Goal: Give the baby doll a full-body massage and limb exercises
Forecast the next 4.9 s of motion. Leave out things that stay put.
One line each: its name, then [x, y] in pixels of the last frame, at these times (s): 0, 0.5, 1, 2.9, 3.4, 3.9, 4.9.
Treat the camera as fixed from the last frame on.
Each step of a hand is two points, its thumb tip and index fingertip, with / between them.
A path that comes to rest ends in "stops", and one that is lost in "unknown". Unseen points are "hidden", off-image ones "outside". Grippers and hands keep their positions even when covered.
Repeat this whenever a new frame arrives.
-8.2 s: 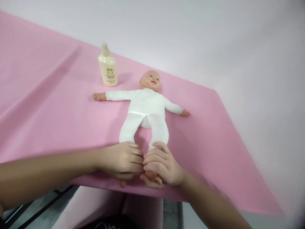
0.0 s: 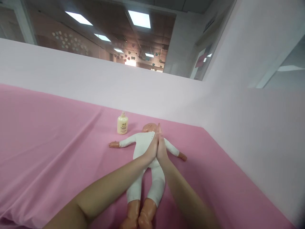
left hand: [157, 134]/[162, 129] [157, 143]/[158, 139] [151, 141]/[148, 134] [154, 158]/[154, 147] unknown
right hand: [158, 137]/[157, 129] [145, 148]/[144, 137] [153, 144]/[158, 138] [151, 156]/[150, 146] unknown

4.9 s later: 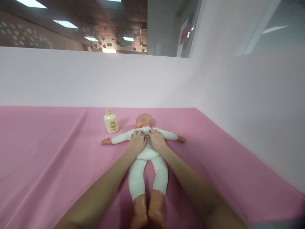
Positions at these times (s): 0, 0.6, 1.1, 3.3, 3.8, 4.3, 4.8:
left hand: [145, 137]/[145, 138] [145, 139]/[145, 136] [140, 153]/[144, 146] [145, 147]/[147, 145] [145, 141]/[146, 142] [145, 136]/[146, 136] [145, 135]/[145, 132]
right hand: [150, 135]/[148, 136] [149, 141]/[147, 137] [154, 145]/[151, 146] [149, 142]/[147, 144] [151, 139]/[148, 142] [150, 135]/[148, 132] [151, 134]/[150, 131]

